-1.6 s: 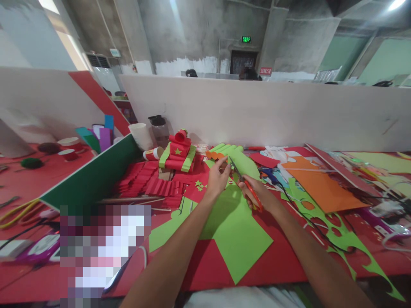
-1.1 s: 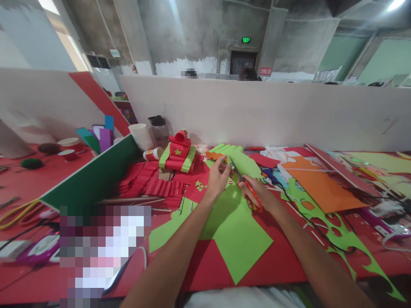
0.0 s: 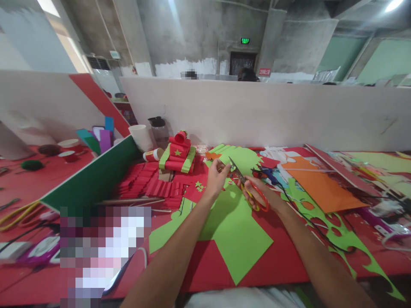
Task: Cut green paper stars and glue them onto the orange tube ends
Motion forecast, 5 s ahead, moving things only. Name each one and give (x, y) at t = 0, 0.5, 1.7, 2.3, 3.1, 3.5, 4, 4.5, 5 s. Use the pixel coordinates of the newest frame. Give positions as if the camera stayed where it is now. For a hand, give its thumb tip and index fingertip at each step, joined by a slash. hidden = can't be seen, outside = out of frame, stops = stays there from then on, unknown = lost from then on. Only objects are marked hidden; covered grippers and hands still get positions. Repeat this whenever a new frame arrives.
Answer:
orange-handled scissors: (247, 186) (246, 184) (246, 184) (278, 170) (279, 169) (276, 173) (274, 170) (266, 187) (262, 190)
green paper sheet with jagged cut edge: (241, 160) (239, 158) (241, 159) (235, 158) (237, 158) (238, 159) (238, 160) (242, 172) (244, 170)
left hand: (231, 165)/(224, 168) (234, 164)/(228, 164) (230, 163)/(224, 164) (223, 161)/(218, 166) (226, 162)/(220, 167) (226, 162)/(220, 167) (227, 162)/(221, 168) (233, 164)/(228, 165) (231, 164)/(231, 163)
right hand: (244, 182)/(239, 188) (243, 180)/(238, 185) (240, 183)/(241, 190) (271, 167)/(269, 168) (277, 176)/(277, 169) (273, 176)/(272, 170) (267, 170)/(266, 167) (267, 189)/(255, 190) (261, 191)/(253, 195)

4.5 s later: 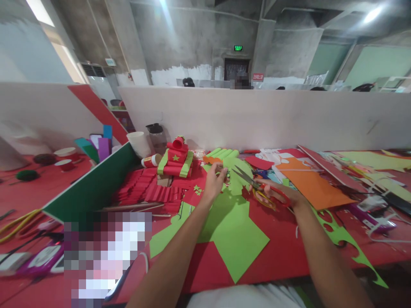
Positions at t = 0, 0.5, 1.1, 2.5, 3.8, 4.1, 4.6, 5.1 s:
orange-handled scissors: (261, 188) (256, 191) (251, 190) (243, 185) (245, 187) stops
green paper sheet with jagged cut edge: (238, 175) (240, 173) (244, 172) (243, 169) (248, 173) stops
right hand: (261, 190)/(251, 191) (256, 192)/(249, 196) (251, 187)/(241, 191) (240, 185)/(235, 186) (241, 185)/(236, 187) (240, 186)/(236, 187) (242, 186)/(236, 188) (242, 185)/(241, 190)

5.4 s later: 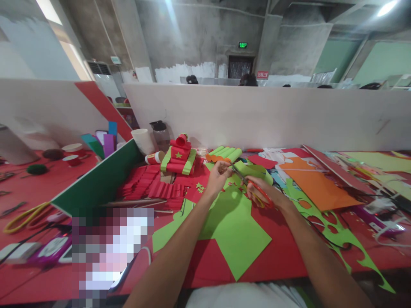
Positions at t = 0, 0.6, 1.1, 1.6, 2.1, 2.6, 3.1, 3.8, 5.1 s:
orange-handled scissors: (249, 185) (249, 185) (249, 185) (248, 183) (248, 183) (246, 184) (247, 183) (248, 183) (253, 177)
right hand: (244, 184)/(245, 190) (243, 185)/(245, 190) (242, 185)/(244, 189) (244, 184)/(243, 188) (246, 181)/(240, 185) (242, 182)/(242, 187) (244, 179)/(240, 186) (243, 181)/(242, 185) (250, 174)/(247, 179)

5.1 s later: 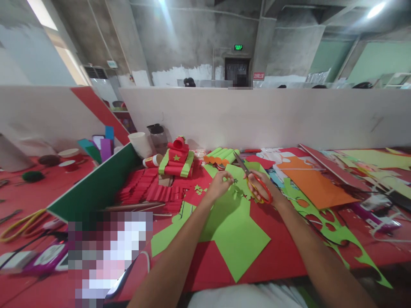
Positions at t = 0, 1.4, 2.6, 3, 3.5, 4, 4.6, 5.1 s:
orange-handled scissors: (250, 177) (276, 166) (253, 180) (253, 179) (262, 176) (246, 173) (250, 173) (251, 173)
green paper sheet with jagged cut edge: hidden (257, 186) (260, 249) stops
right hand: (247, 175)/(245, 180) (270, 162)/(269, 161) (247, 186)/(248, 183) (249, 188)/(247, 181) (255, 183)/(251, 175) (238, 181)/(241, 172) (240, 179)/(244, 172) (240, 177)/(245, 170)

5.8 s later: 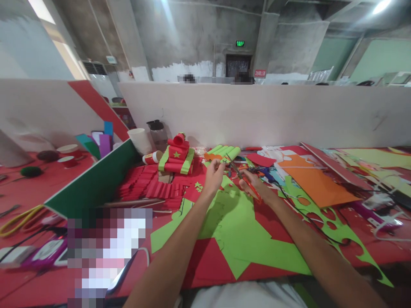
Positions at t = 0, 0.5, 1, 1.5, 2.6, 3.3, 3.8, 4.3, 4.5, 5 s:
orange-handled scissors: (243, 178) (242, 178) (242, 178) (243, 178) (243, 179) (243, 179) (244, 177) (251, 170) (250, 172) (245, 174)
small green paper star: (225, 163) (226, 163) (227, 163) (227, 163) (227, 163) (228, 163) (229, 165) (238, 176) stops
left hand: (227, 163)/(223, 166) (229, 165)/(225, 168) (229, 165)/(226, 168) (230, 165)/(227, 168) (230, 165)/(226, 168) (232, 165)/(226, 170) (232, 167)/(228, 171) (242, 182)/(240, 186) (239, 181)/(239, 185) (238, 176)/(236, 181)
right hand: (237, 181)/(236, 179) (235, 182)/(234, 180) (235, 182)/(236, 181) (235, 182)/(236, 181) (236, 182)/(237, 181) (239, 179)/(239, 183) (240, 174)/(240, 180) (240, 175)/(244, 168) (239, 178)/(243, 170) (236, 182)/(238, 174)

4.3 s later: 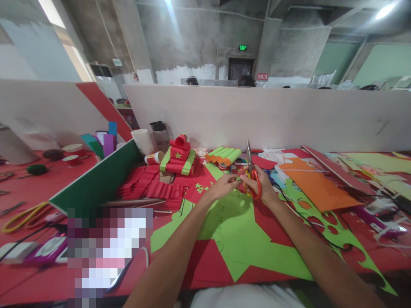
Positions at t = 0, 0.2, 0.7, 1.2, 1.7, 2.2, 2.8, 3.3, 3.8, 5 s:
orange-handled scissors: (251, 172) (250, 174) (246, 176) (250, 174) (249, 175) (249, 173) (245, 178) (240, 181) stops
small green paper star: (238, 178) (237, 178) (237, 175) (237, 175) (236, 174) (237, 173) (229, 167) stops
left hand: (242, 184)/(240, 188) (240, 183)/(240, 187) (239, 178)/(236, 183) (240, 179)/(237, 183) (240, 178)/(237, 180) (241, 177)/(237, 181) (231, 170)/(229, 172) (227, 166)/(224, 169) stops
right hand: (240, 177)/(245, 170) (239, 180)/(243, 172) (237, 184)/(239, 176) (239, 180)/(243, 173) (238, 180)/(242, 174) (239, 180)/(243, 173) (240, 179)/(238, 178) (236, 184)/(233, 186) stops

